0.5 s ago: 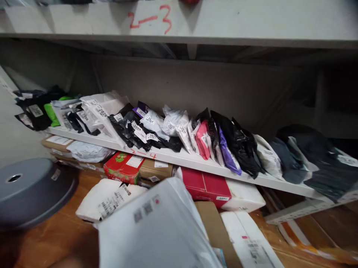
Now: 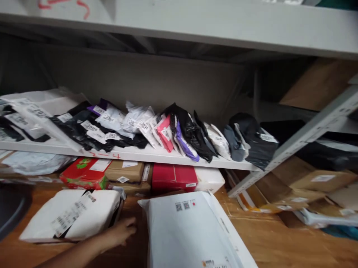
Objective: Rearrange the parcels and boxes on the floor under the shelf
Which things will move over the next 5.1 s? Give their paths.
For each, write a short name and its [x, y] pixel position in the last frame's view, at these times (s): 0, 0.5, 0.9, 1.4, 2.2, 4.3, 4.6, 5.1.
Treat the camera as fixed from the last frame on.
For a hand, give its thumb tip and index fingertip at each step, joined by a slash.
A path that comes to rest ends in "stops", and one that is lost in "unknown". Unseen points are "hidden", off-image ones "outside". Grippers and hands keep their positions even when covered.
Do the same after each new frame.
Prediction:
pale gray plastic mailer: hidden [193, 212] [174, 174] [173, 175] [174, 175] [164, 172] stops
long white foam box: [235, 237] [235, 237] [235, 237] [235, 237] [235, 237] [222, 243] [218, 242] [221, 256]

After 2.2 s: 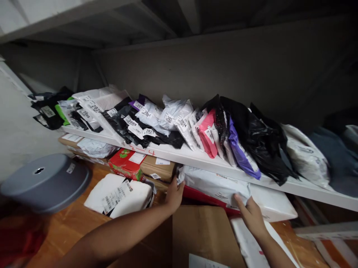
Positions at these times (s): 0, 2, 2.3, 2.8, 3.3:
pale gray plastic mailer: [214, 186] [199, 179] stops
long white foam box: [260, 246] outside outside outside outside
left hand: [182, 181]/[179, 176] [154, 220]/[158, 201] outside/[210, 262] unknown
right hand: [234, 195]/[233, 187] outside/[281, 253] outside unknown

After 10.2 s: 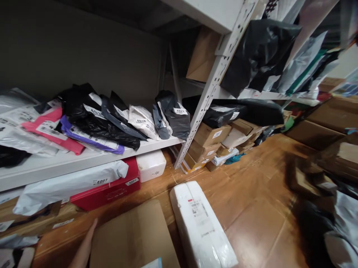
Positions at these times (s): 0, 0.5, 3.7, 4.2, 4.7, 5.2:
flat brown cardboard box: hidden [158, 212] [142, 161] [136, 163] stops
long white foam box: [201, 226] [201, 226] [206, 189] [193, 214] [201, 207] [191, 185]

